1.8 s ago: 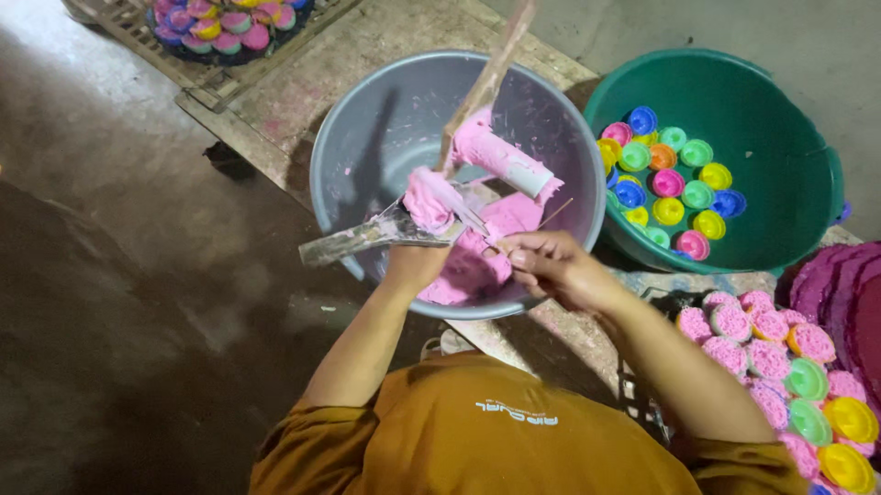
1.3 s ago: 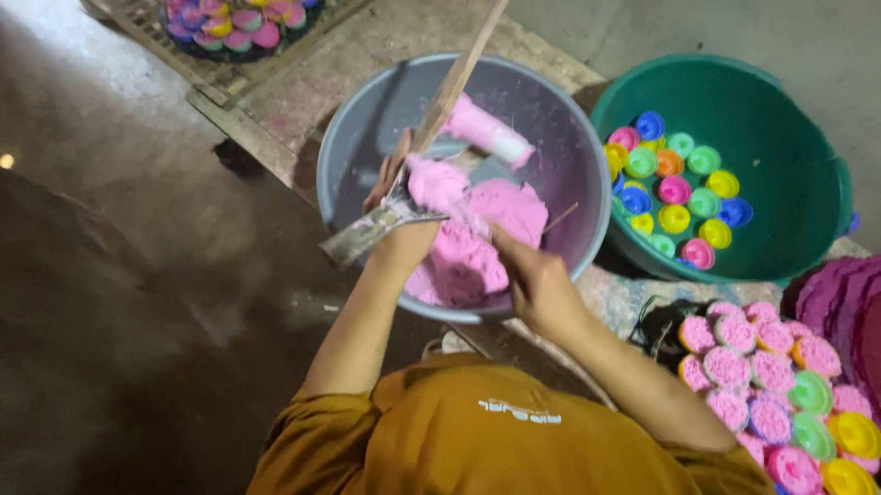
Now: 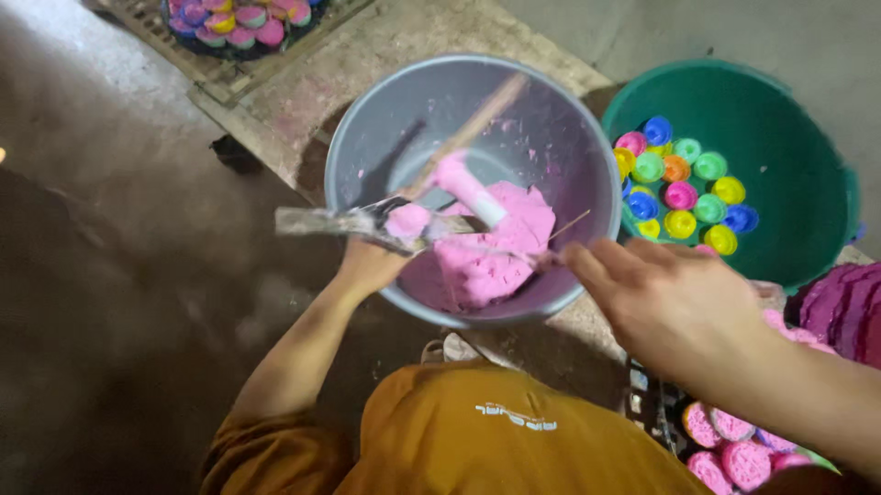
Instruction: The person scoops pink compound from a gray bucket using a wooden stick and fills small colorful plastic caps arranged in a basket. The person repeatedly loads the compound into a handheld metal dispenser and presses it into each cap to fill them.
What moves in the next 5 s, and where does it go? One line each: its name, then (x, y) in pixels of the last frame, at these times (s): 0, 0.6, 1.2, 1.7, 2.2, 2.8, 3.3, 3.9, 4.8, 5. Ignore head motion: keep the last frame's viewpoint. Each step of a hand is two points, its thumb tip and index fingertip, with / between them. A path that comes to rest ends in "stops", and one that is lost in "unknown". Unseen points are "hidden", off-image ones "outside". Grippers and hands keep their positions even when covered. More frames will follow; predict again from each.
metal dispenser body with brass barrel: (394, 226) (410, 243) (382, 184) (355, 167) (647, 402) (777, 473) outside outside outside outside
wooden-handled dispenser plunger: (447, 158) (481, 183) (403, 79) (401, 71) outside outside outside outside outside outside
wooden scooping stick: (530, 258) (491, 249) (477, 213) (464, 249) (455, 280) stops
round black basket of caps: (736, 419) (736, 419) (736, 419) (736, 419) (736, 419) (736, 419) (856, 476) (815, 448) (788, 433) (793, 437)
left hand: (437, 242)/(437, 220) (435, 244)/(435, 203) (415, 181)/(396, 137) (395, 185)/(397, 181) (683, 447)/(663, 394) outside/(776, 471) (655, 433)/(644, 382) (684, 331)/(701, 320) (666, 334)/(686, 313) (674, 337)/(691, 314)
right hand: (597, 287)/(555, 247) (524, 286)/(500, 249) (487, 239)/(473, 207) (498, 256)/(497, 204) outside outside outside outside outside outside

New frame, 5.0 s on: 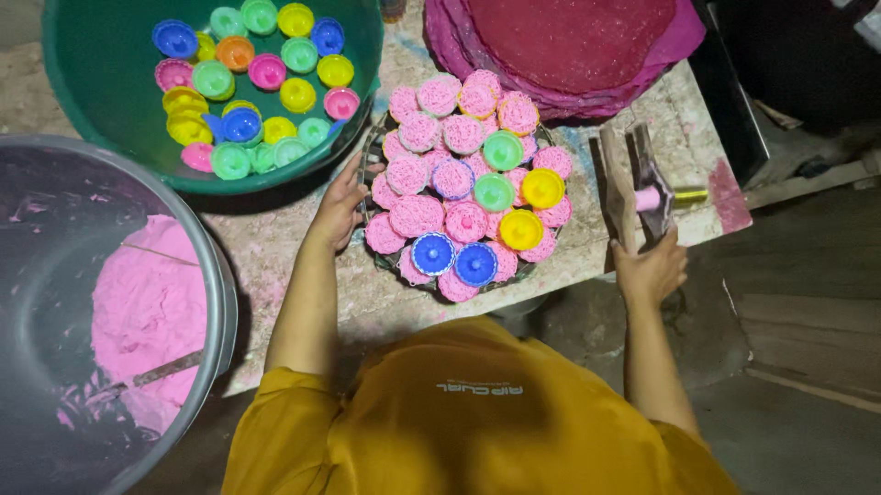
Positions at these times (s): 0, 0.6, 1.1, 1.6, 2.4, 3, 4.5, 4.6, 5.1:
metal dispenser body with brass barrel: (658, 197) (653, 179) (653, 179) (653, 179) (618, 186) (461, 252) (449, 231) (451, 224) (452, 210)
wooden-handled dispenser plunger: (622, 201) (614, 189) (614, 189) (614, 189) (689, 209) (505, 207) (478, 200) (482, 193) (487, 183)
left hand: (367, 188)/(364, 153) (374, 192)/(370, 157) (381, 177)/(380, 141) (358, 159)/(364, 149) (437, 167)/(448, 107) (357, 169)/(371, 137) (356, 125)/(373, 128) (356, 116)/(374, 120) (359, 103)/(389, 105)
right hand: (614, 243)/(677, 226) (555, 234)/(512, 227) (544, 205)/(513, 194) (619, 254)/(687, 214) (662, 296)/(634, 221) (574, 234)/(551, 263) (522, 228)/(546, 273) (523, 223)/(544, 265) (529, 220)/(526, 237)

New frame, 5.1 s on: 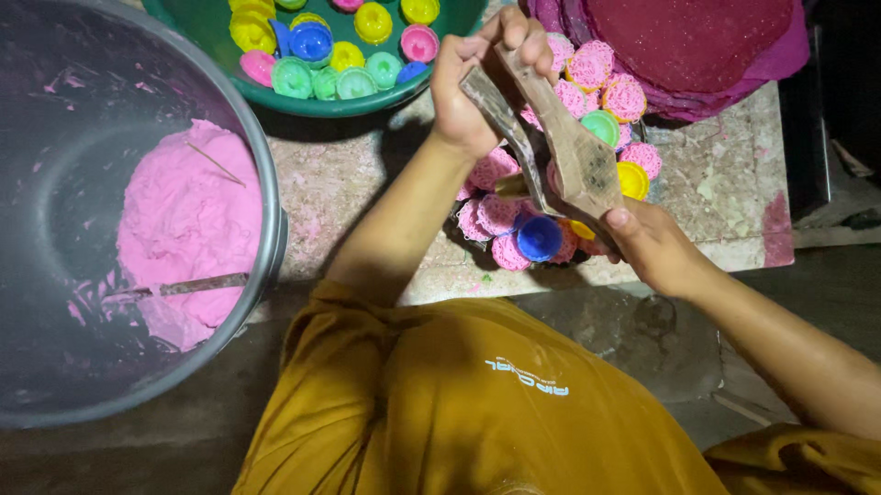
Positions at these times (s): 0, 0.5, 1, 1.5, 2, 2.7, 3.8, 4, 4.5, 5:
metal dispenser body with brass barrel: (534, 186) (575, 153) (580, 188) (574, 186) (581, 172) (616, 139) (610, 146) (626, 149) (707, 125) (742, 182)
wooden-handled dispenser plunger: (585, 165) (635, 155) (621, 160) (606, 161) (613, 148) (664, 127) (643, 127) (662, 132) (753, 122) (792, 182)
left hand: (475, 49)/(509, 59) (473, 217)/(497, 176) (516, 38)/(526, 69) (507, 54)/(512, 80) (518, 27)/(524, 58) (522, 187)/(540, 142) (588, 15)/(585, 48) (605, 54)/(612, 59) (591, 175)/(600, 140) (606, 195)/(621, 134)
right hand: (618, 213)/(596, 229) (662, 204)/(616, 201) (657, 191)/(654, 239) (637, 192)/(645, 231) (643, 180)/(638, 200) (690, 169)/(671, 204) (683, 151)/(677, 175) (704, 159)/(690, 196) (784, 171)/(720, 175) (802, 233)/(731, 216)

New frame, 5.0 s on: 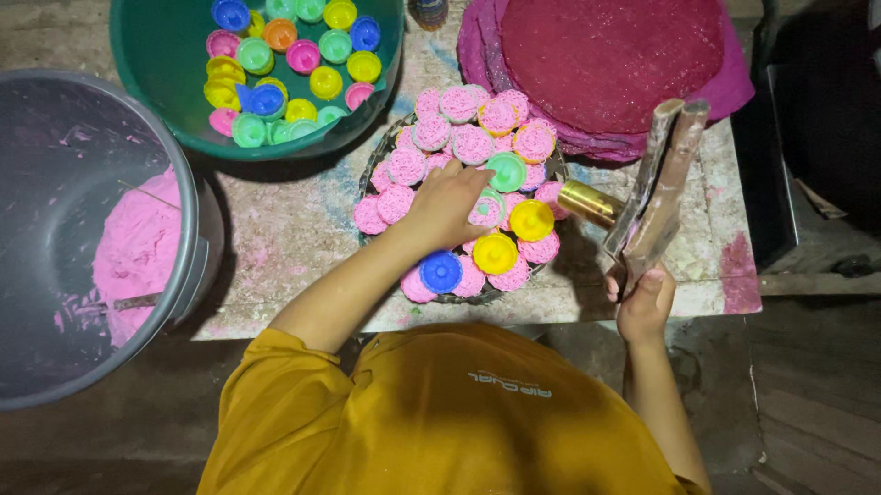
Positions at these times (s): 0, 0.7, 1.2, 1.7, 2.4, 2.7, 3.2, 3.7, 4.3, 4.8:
metal dispenser body with brass barrel: (615, 220) (322, 378) (57, 459) outside outside outside outside outside outside outside
wooden-handled dispenser plunger: (657, 220) (367, 395) (101, 445) outside outside outside outside outside outside outside
wooden scooping stick: (127, 302) (127, 302) (127, 302) (127, 302) (127, 302) (102, 265) (91, 261) (31, 270) outside outside
left hand: (485, 232)/(491, 173) (346, 410)/(370, 383) (46, 426)/(69, 412) outside/(23, 355) outside (2, 322)/outside outside outside outside outside
right hand: (664, 274)/(618, 256) (386, 337)/(400, 310) (79, 440)/(163, 394) outside outside (100, 264)/(82, 248) (86, 271)/(96, 258) (13, 264)/(4, 260) outside outside

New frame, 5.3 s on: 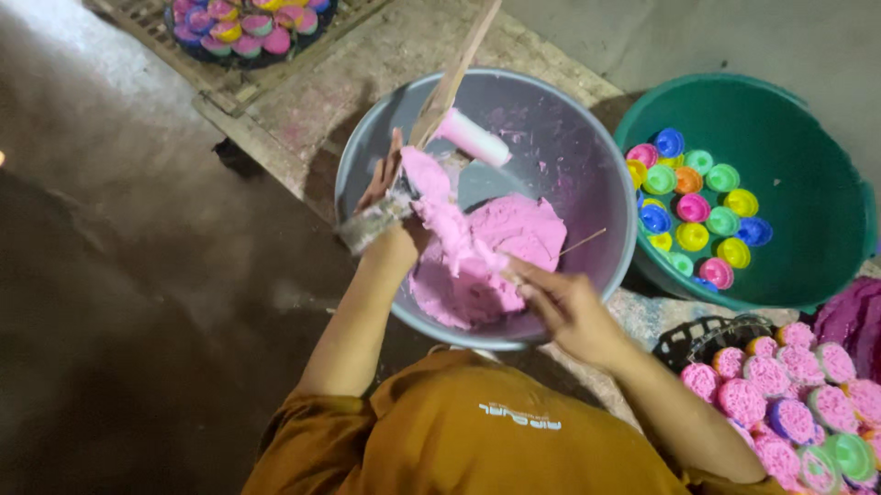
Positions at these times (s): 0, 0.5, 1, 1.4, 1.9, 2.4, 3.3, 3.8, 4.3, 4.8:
metal dispenser body with brass barrel: (406, 203) (422, 206) (446, 262) (432, 251) (403, 220) (436, 196) (423, 210) (595, 333) outside outside
wooden-handled dispenser plunger: (440, 110) (445, 117) (527, 227) (517, 186) (438, 125) (449, 89) (482, 102) (739, 291) outside outside
wooden scooping stick: (496, 265) (505, 254) (519, 273) (520, 251) (509, 216) (508, 207) (541, 234) (474, 283) stops
left hand: (446, 202)/(413, 147) (444, 193)/(423, 136) (486, 268)/(494, 225) (467, 256)/(478, 195) (447, 212)/(410, 149) (460, 192)/(438, 148) (461, 202)/(427, 114) (581, 359)/(614, 357) outside outside
right hand: (525, 286)/(513, 254) (533, 276)/(521, 249) (523, 300)/(513, 275) (553, 287)/(545, 269) (541, 252)/(526, 215) (522, 237)/(515, 215) (576, 254)/(550, 248) (795, 323)/(732, 235) outside outside

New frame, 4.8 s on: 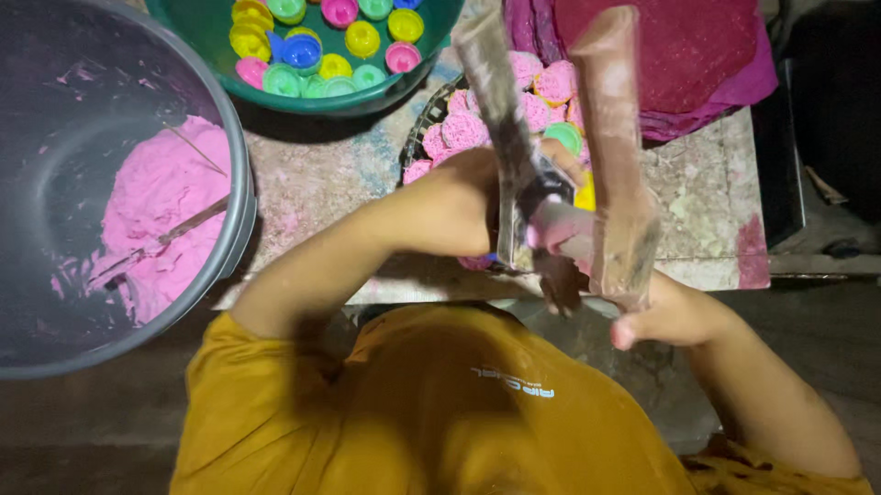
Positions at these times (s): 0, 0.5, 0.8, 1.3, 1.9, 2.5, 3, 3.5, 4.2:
metal dispenser body with brass barrel: (520, 206) (520, 260) (484, 239) (463, 223) (471, 225) (502, 223) (532, 203) (534, 203) (547, 153)
wooden-handled dispenser plunger: (619, 227) (594, 244) (543, 234) (517, 223) (523, 226) (553, 218) (583, 223) (583, 187) (584, 133)
left hand: (533, 257)/(558, 182) (457, 130)/(479, 130) (432, 118)/(443, 128) (416, 104)/(429, 118) (432, 103)/(444, 120) (458, 83)/(473, 99) (477, 215)/(496, 176) (467, 98)/(515, 90) (527, 18)/(527, 49)
right hand: (636, 331)/(557, 271) (638, 292)/(606, 321) (585, 278)/(574, 309) (542, 266)/(547, 299) (548, 269)/(554, 308) (578, 257)/(584, 295) (598, 276)/(579, 277) (621, 235)/(579, 275) (607, 162)/(604, 202)

